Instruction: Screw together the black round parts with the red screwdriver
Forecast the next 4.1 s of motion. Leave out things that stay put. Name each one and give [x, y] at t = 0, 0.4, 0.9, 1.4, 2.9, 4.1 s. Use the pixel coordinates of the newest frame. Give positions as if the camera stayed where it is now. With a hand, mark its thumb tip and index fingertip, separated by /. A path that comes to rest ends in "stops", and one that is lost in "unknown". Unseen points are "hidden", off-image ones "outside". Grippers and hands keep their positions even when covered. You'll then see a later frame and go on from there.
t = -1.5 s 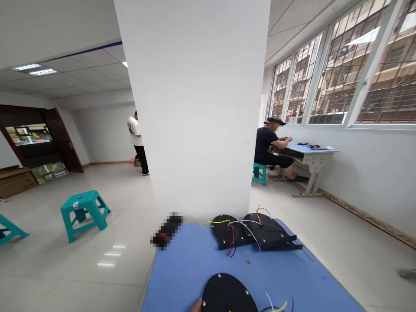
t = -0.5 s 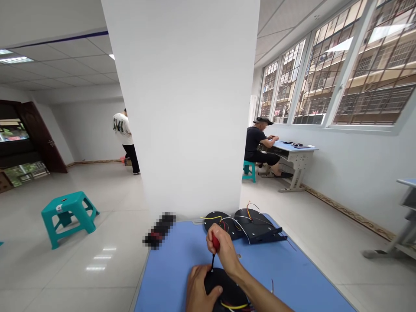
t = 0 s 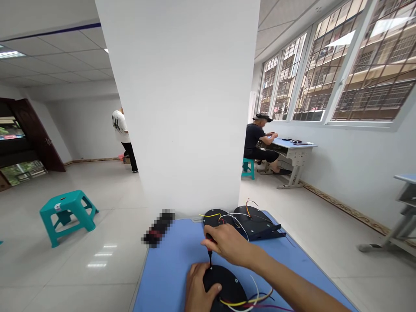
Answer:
red-handled screwdriver: [209, 245] [210, 245] [209, 248] [213, 249] [248, 265] [247, 271]
left hand: [215, 288]/[212, 264] [213, 283]/[212, 264] [210, 272]/[217, 271] [211, 272]/[216, 270] [235, 291]/[240, 282] [236, 293]/[241, 282]
right hand: [203, 240]/[206, 246] [204, 241]/[212, 244] [210, 244]/[206, 245] [214, 251]/[207, 243] [249, 254]/[240, 258] [246, 273]/[241, 267]

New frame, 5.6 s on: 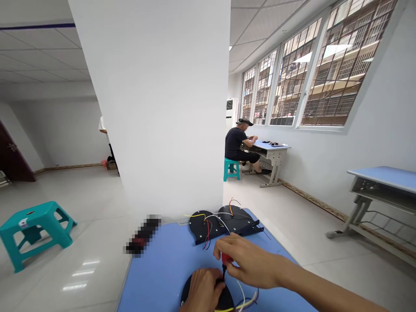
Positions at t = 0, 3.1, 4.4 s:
red-handled screwdriver: [226, 260] [183, 278] [205, 271]
black round part with wires: [208, 294] hidden [205, 306]
right hand: [232, 264]/[219, 265] [177, 285]/[176, 275] [205, 279]/[197, 279]

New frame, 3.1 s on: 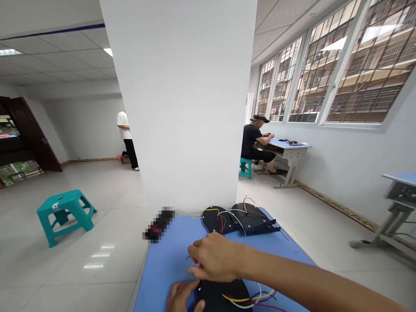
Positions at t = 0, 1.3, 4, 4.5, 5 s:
red-handled screwdriver: [201, 265] [223, 260] hidden [212, 308] [235, 275]
black round part with wires: hidden [225, 292] [231, 306] [232, 308] [229, 303]
right hand: [195, 270]/[194, 262] [224, 267]/[216, 267] [208, 305]/[206, 295] outside/[204, 297] [239, 283]/[231, 282]

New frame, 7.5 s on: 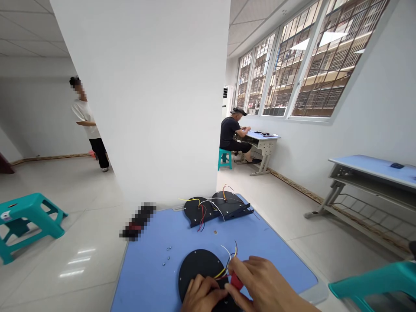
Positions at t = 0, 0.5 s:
right hand: [228, 279]/[230, 280] [238, 292]/[237, 293]

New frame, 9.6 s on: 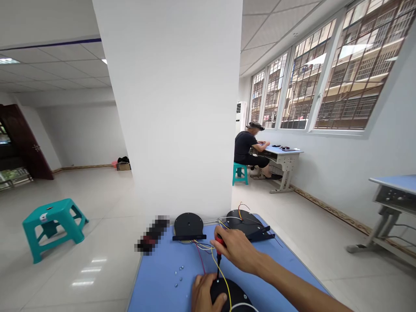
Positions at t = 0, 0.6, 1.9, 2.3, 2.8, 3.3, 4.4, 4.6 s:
red-handled screwdriver: [219, 249] [215, 250] [218, 255] [217, 257] [219, 256] [217, 254] [252, 266] [252, 265]
black round part with wires: [229, 299] [229, 299] [230, 298] [231, 299] [230, 300] [230, 301] [233, 307] [232, 307]
left hand: [220, 298]/[220, 277] [219, 298]/[220, 278] [220, 301]/[220, 278] [221, 301]/[220, 280] [214, 290]/[217, 277] [213, 282]/[219, 280] [218, 289]/[225, 290] [218, 301]/[230, 286]
right hand: [212, 240]/[216, 242] [214, 250]/[214, 249] [210, 248]/[215, 246] [217, 258]/[206, 255] [216, 249]/[210, 248] [219, 255]/[208, 252] [251, 261]/[245, 261] [251, 261]/[245, 261]

